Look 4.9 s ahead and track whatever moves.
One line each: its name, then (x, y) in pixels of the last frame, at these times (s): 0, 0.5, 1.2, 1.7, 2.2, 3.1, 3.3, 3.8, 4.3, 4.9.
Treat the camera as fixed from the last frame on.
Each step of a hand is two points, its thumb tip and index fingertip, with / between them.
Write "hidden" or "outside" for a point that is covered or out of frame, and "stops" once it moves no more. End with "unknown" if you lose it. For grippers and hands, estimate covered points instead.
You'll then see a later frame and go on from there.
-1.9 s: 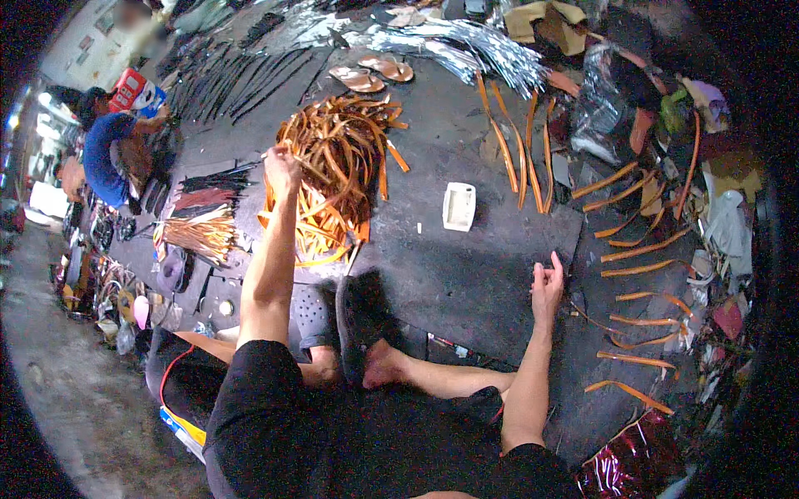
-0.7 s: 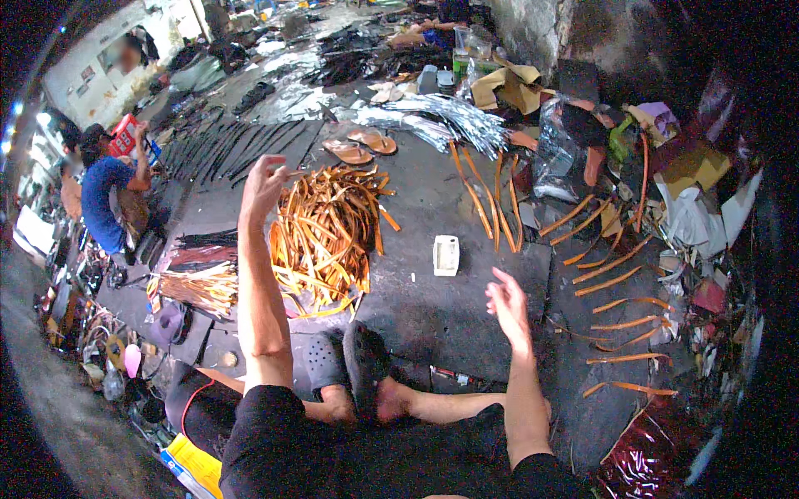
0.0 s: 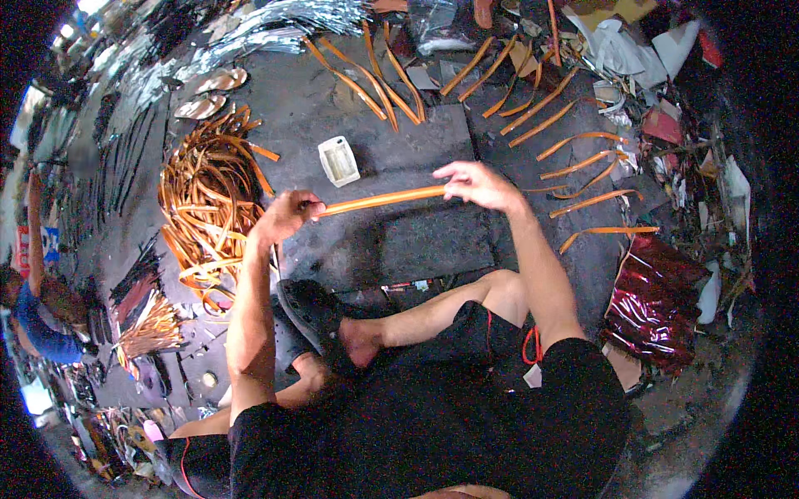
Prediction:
orange leather strip: (381, 200) (396, 184) (340, 237) (381, 195) (367, 195) (372, 191) (371, 192) (371, 185) (415, 148) (399, 169)
left hand: (321, 207)/(320, 213) (372, 201)/(367, 188) (412, 183)/(410, 187) (363, 208)/(361, 212) (362, 203)/(360, 201) (346, 205)/(352, 213) (346, 203)/(349, 208) (358, 203)/(353, 200) (372, 195)/(369, 189) (377, 189)/(373, 186)
right hand: (449, 190)/(436, 178) (430, 168)/(418, 145) (418, 176)/(421, 147) (442, 145)/(442, 131) (349, 185)/(350, 152) (447, 158)/(441, 140) (432, 170)/(417, 155) (403, 149)/(409, 130) (354, 185)/(352, 147) (444, 139)/(441, 122)

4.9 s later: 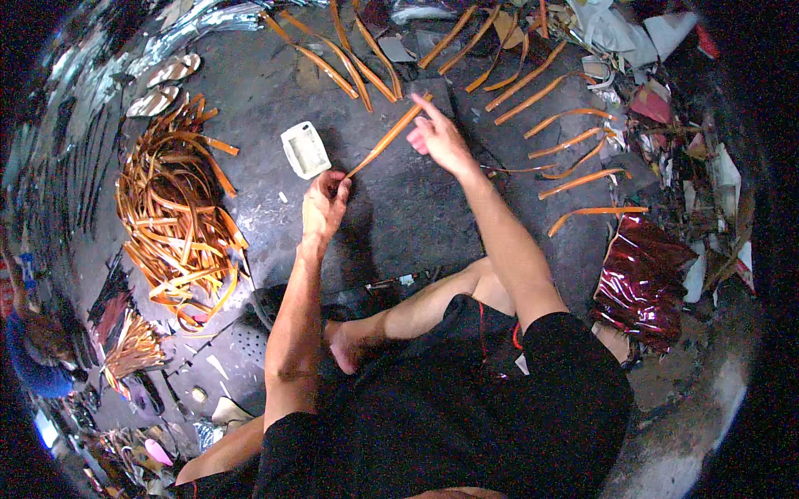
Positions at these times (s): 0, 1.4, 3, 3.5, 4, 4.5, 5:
orange leather strip: (370, 158) (339, 190) (261, 43) (281, 70) stops
orange leather strip: hidden hidden hidden hidden hidden (279, 225) (346, 184)
left hand: (346, 182)/(340, 178) (274, 241)/(273, 240) (283, 55)/(282, 60) (202, 138)/(198, 143) (104, 191)/(110, 189) (255, 232)/(248, 237) (327, 196)/(322, 202)
right hand: (418, 120)/(413, 100) (356, 213)/(341, 183) (431, 145)/(423, 141) (423, 152)/(419, 143) (399, 170)/(393, 155) (330, 214)/(307, 200) (424, 136)/(432, 109)

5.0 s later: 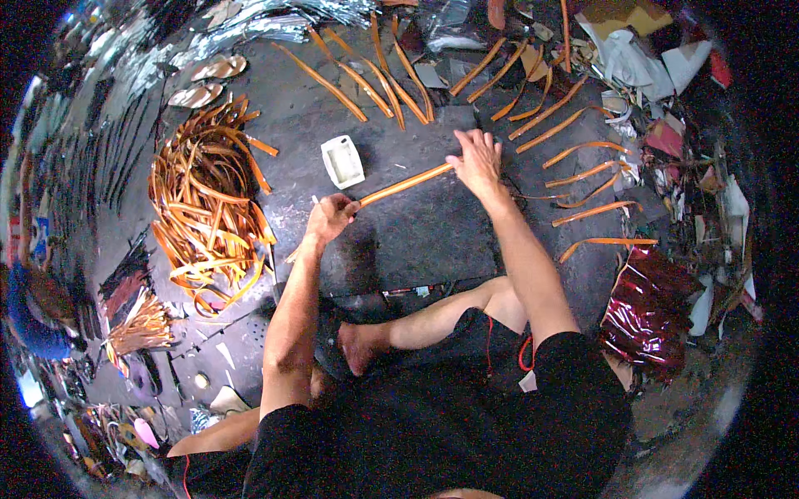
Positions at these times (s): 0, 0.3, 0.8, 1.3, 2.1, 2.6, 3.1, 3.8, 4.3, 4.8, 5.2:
orange leather strip: (375, 196) (361, 203) (376, 196) (366, 202) (417, 167) (389, 184) (368, 194) (354, 204) (369, 36) (260, 74) (290, 87)
left hand: (356, 205)/(351, 210) (352, 207)/(349, 206) (354, 210)/(351, 206) (342, 216)/(341, 217) (360, 201)/(359, 197) (363, 203)/(368, 194) (324, 207)/(329, 207) (325, 218)/(323, 211) (342, 32)/(350, 41) (285, 62)/(286, 73) (300, 141)/(295, 146)
right hand: (450, 158)/(459, 133) (336, 190)/(343, 156) (425, 159)/(423, 149) (372, 215)/(374, 194) (342, 184)/(351, 164) (451, 176)/(449, 153) (392, 212)/(387, 182) (318, 267)/(307, 250) (470, 170)/(461, 163) (464, 166)/(457, 160) (453, 170)/(447, 163)

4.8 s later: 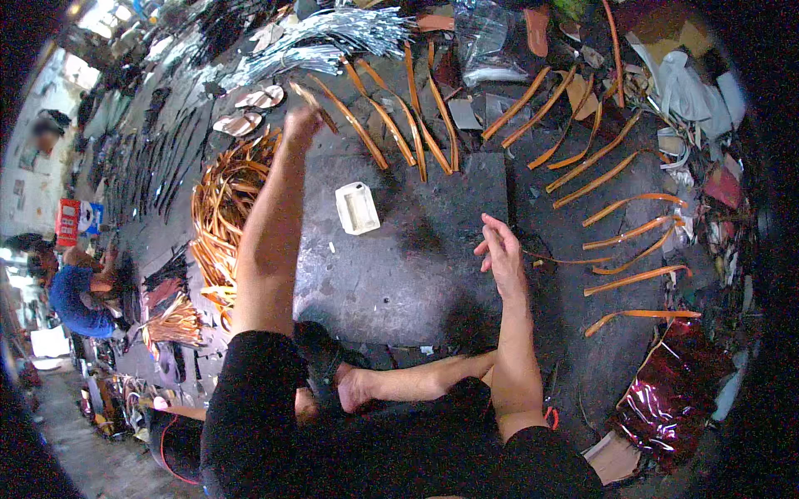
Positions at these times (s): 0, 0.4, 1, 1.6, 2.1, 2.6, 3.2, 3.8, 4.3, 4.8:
orange leather strip: (313, 104) (343, 119) stops
orange leather strip: hidden hidden hidden hidden (306, 287) (396, 246) (389, 247) (400, 247) (438, 233) (402, 240)
left hand: (335, 95)/(337, 105) (343, 177)/(341, 180) (339, 180)/(333, 174) (206, 182)/(207, 185) (312, 264)/(309, 266) (383, 245)/(384, 246) (389, 250)/(391, 244) (381, 252)/(385, 247) (389, 247)/(394, 239) (390, 244)/(394, 238)
right hand: (497, 228)/(495, 218) (486, 230)/(484, 220) (488, 232)/(489, 220) (477, 241)/(478, 227) (336, 263)/(331, 242) (477, 205)/(487, 182) (377, 216)/(394, 203) (478, 244)/(480, 219) (386, 216)/(395, 192) (452, 223)/(458, 201)

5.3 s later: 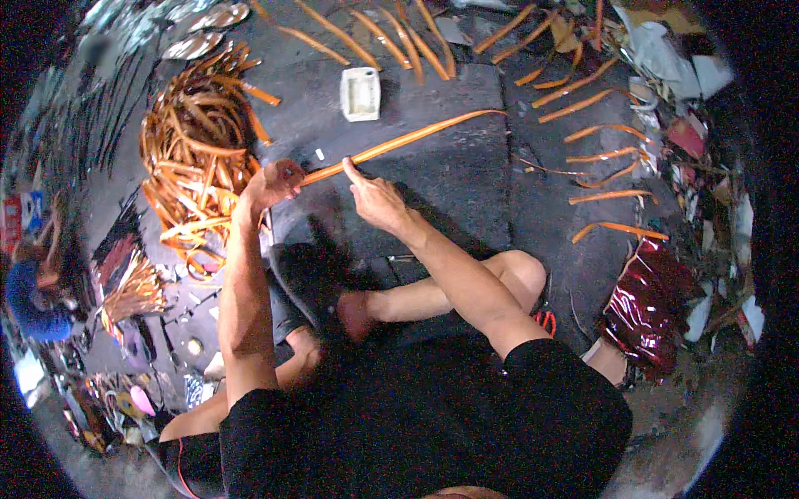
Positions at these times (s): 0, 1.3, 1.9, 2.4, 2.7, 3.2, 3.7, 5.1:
orange leather strip: (362, 157) (393, 146) (584, 117) (687, 273) (613, 298) (591, 289) stops
left hand: (298, 173)/(302, 175) (325, 180)/(324, 169) (556, 118)/(510, 90) (708, 280)/(705, 278) (583, 284)/(584, 277) (558, 171)/(536, 176) (201, 116)/(180, 125) (319, 159)/(318, 165)
right hand: (352, 188)/(348, 157) (456, 143)/(454, 129) (425, 169)/(429, 158) (450, 158)/(456, 153) (454, 159)/(460, 156) (435, 165)/(438, 148) (438, 164)/(448, 135) (473, 139)/(463, 119)

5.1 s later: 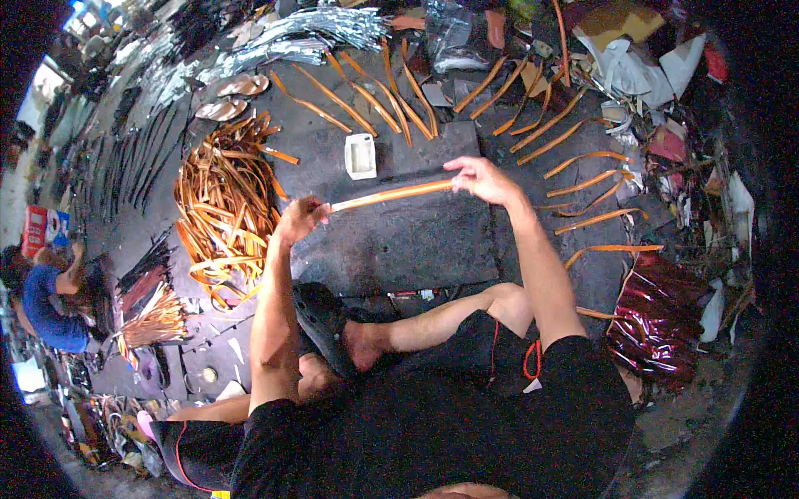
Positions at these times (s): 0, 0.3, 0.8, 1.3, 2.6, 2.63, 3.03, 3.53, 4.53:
orange leather strip: (368, 200) (368, 209) (364, 211) (381, 204) (377, 208) (376, 209) (390, 199) (353, 218) (372, 192)
left hand: (328, 210)/(328, 216) (346, 221)/(345, 222) (340, 227)/(346, 217) (331, 224)/(341, 214) (354, 224)/(364, 210) (354, 225)/(364, 212) (352, 217)/(356, 213) (286, 226)/(288, 225) (318, 225)/(317, 220)
right hand: (454, 185)/(445, 170) (442, 163)/(447, 143) (351, 182)/(364, 160) (463, 176)/(460, 161) (379, 178)/(387, 167) (396, 176)/(401, 164) (425, 208)/(425, 184) (330, 262)/(313, 231) (379, 235)/(381, 223)

